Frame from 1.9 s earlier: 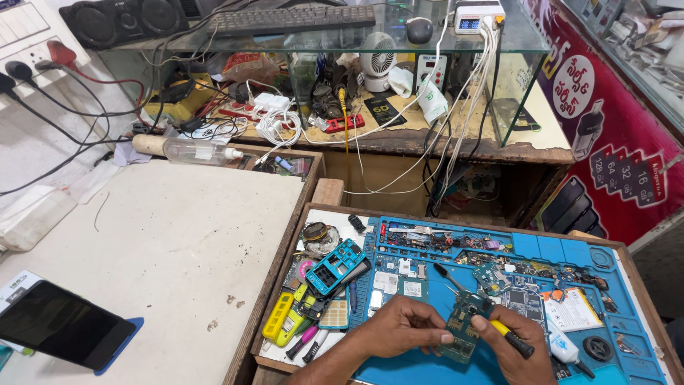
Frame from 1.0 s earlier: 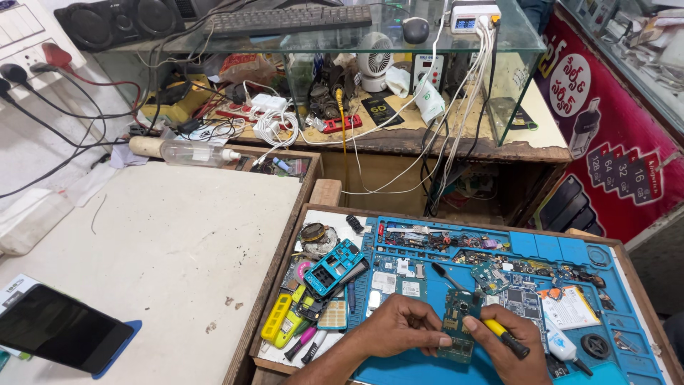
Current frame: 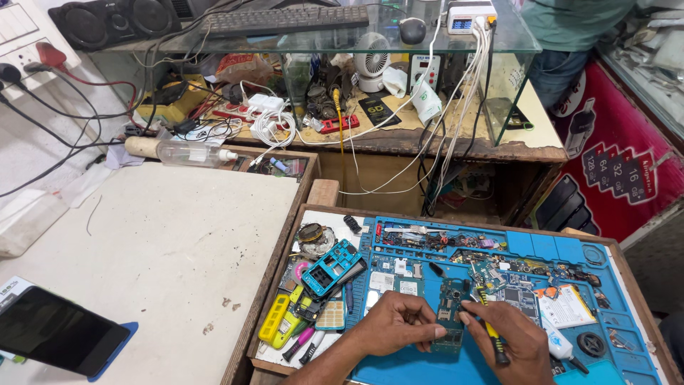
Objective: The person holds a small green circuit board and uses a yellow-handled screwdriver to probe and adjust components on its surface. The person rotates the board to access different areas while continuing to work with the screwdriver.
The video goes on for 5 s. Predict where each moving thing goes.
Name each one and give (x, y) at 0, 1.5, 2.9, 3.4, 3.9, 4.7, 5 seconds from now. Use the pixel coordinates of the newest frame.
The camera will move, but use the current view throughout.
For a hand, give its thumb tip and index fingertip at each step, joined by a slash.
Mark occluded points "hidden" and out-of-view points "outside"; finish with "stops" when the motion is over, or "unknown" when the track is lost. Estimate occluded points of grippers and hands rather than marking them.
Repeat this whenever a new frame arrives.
small green circuit board: (451, 314) (436, 286) (448, 323) (447, 320) (444, 298) stops
left hand: (440, 331)/(434, 333) (425, 302)/(421, 304) (438, 334)/(428, 336) (436, 316)/(434, 311) (426, 301)/(429, 284) (429, 307)/(423, 255) (431, 313)/(423, 257)
right hand: (466, 323)/(467, 303) (461, 334)/(460, 322) (465, 326)/(466, 315) (467, 320)/(466, 308) (464, 321)/(455, 322) (465, 318)/(457, 315) (467, 317)/(460, 314)

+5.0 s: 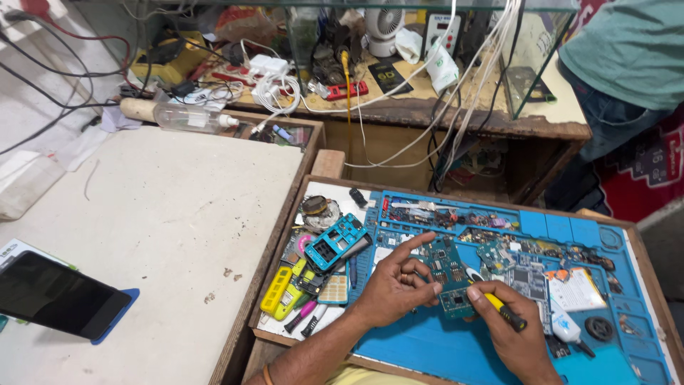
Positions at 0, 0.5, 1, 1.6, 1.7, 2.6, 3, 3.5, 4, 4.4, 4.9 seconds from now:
small green circuit board: (450, 277) (437, 286) (437, 292) (439, 294) (439, 293) (440, 297) (441, 294) (434, 296) (438, 295) stops
yellow and black screwdriver: (495, 302) (480, 308) (478, 312) (479, 310) (480, 310) (482, 311) (477, 310) (469, 313) (472, 312) (468, 313) (474, 310)
left hand: (437, 291)/(431, 235) (438, 285)/(436, 273) stops
right hand: (474, 296)/(466, 293) (460, 305)/(454, 303) (457, 307)/(454, 306) (458, 307)/(455, 307) (458, 307)/(456, 308) (460, 306)/(460, 306) (456, 306)/(457, 308) (446, 309)/(452, 319) (450, 306)/(454, 316) (446, 308)/(451, 317) (452, 305)/(450, 312)

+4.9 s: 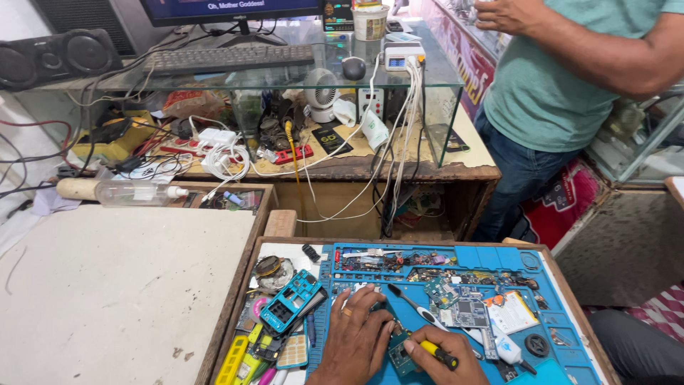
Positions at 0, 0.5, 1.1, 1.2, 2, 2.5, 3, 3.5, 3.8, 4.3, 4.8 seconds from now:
small green circuit board: (397, 340) (393, 336) (394, 333) (395, 333) (394, 338) (393, 336) (393, 337) (392, 338) (395, 338) (392, 331) (388, 325)
left hand: (390, 328)/(388, 320) (389, 324)/(384, 320) (389, 323)/(385, 318) (389, 324)/(386, 317) (388, 330)/(377, 327) (387, 330)/(378, 324) (385, 332)/(378, 328) (389, 332)/(379, 326) (392, 326)/(379, 308) (388, 323)/(383, 313) (377, 313)/(373, 303)

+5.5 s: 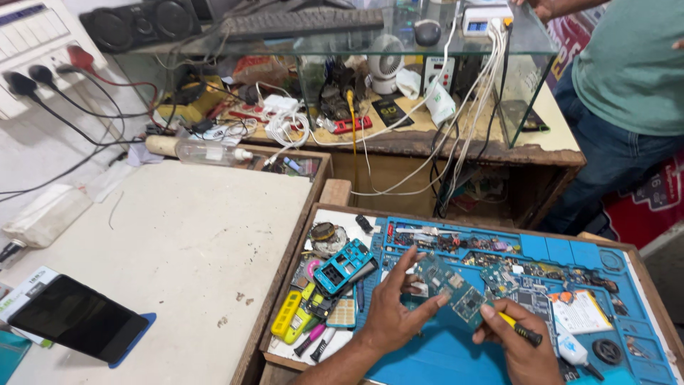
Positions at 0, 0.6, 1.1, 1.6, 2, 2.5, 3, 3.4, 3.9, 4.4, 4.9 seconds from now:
small green circuit board: (454, 290) (440, 301) (439, 299) (438, 305) (440, 311) (443, 316) (441, 306) stops
yellow and black screwdriver: (509, 321) (476, 340) (474, 341) (473, 343) (472, 347) (473, 348) (482, 341) (474, 342) stops
left hand: (442, 301)/(412, 246) (441, 298)/(434, 268) (440, 302)/(435, 289) (437, 298)/(433, 293) (437, 302)/(435, 296) (444, 307)/(440, 299) (440, 299)/(427, 259) (439, 298)/(434, 264) (444, 304)/(435, 270) stops
right hand: (489, 309)/(478, 316) (453, 339)/(452, 340) (448, 338)/(452, 334) (448, 341)/(453, 338) (447, 347)/(449, 345) (446, 345)/(453, 350) (460, 336)/(456, 346) (452, 339)/(451, 348) stops

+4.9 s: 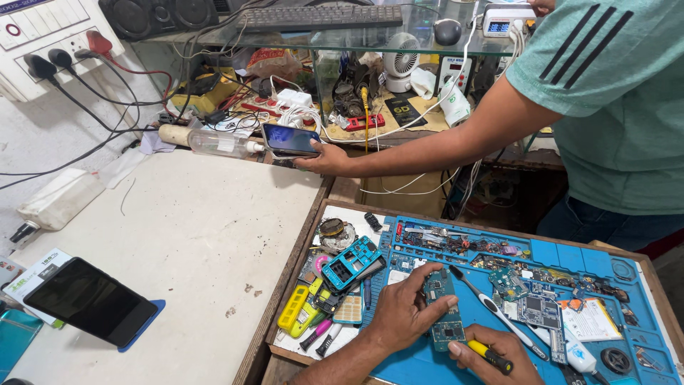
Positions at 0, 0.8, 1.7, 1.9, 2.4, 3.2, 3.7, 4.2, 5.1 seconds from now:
small green circuit board: (444, 310) (442, 306) (450, 316) (452, 329) (465, 307) (451, 309) (453, 310) (449, 295) (451, 303)
yellow and black screwdriver: (479, 348) (482, 342) (507, 329) (511, 323) (529, 322) (492, 330) (490, 332) (504, 326) (506, 328)
left hand: (453, 303)/(441, 268) (450, 296)/(438, 263) (444, 296)/(453, 284) (449, 309)/(459, 306) (451, 305)/(453, 305) (439, 290)/(440, 299) (443, 294)/(443, 303) (435, 282)/(439, 292) (437, 284)/(442, 294)
right hand: (454, 345)/(456, 351) (461, 334)/(456, 342) (487, 327)/(481, 313) (491, 324)/(487, 307) (507, 313)/(503, 302) (471, 327)/(476, 314) (470, 329)/(476, 321) (473, 336)/(488, 299) (471, 344)/(485, 299)

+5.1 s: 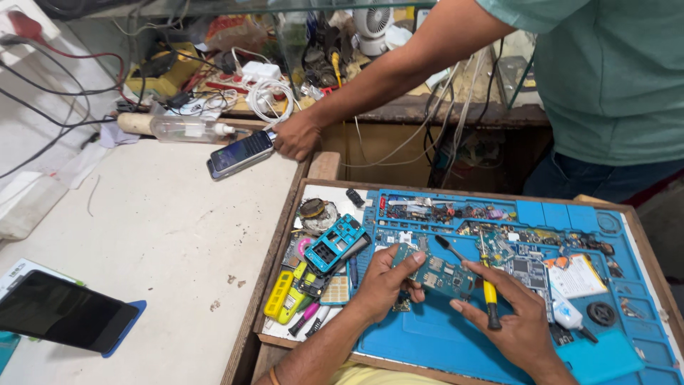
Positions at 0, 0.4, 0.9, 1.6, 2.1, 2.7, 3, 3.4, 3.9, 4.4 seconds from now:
small green circuit board: (435, 272) (438, 278) (442, 273) (449, 267) (456, 272) (454, 268) (448, 267) (451, 269) (445, 272) (441, 270)
yellow and black screwdriver: (489, 291) (487, 295) (491, 293) (502, 285) (510, 285) (507, 288) (496, 289) (501, 288) (496, 288) (494, 291)
left hand: (419, 255)/(426, 263) (422, 259)/(428, 268) (422, 256)/(426, 247) (423, 259)/(425, 233) (435, 282)/(426, 247) (427, 265)/(428, 236) (428, 264)/(426, 232) (432, 269)/(424, 235) (436, 281)/(419, 245) (423, 266)/(418, 239)
right hand: (456, 310)/(468, 265) (453, 314)/(463, 269) (456, 308)/(469, 269) (469, 298)/(479, 263) (479, 299)/(485, 264) (468, 299)/(481, 262) (459, 302)/(476, 261) (460, 300)/(478, 263) (464, 303)/(471, 267) (466, 307)/(469, 272)

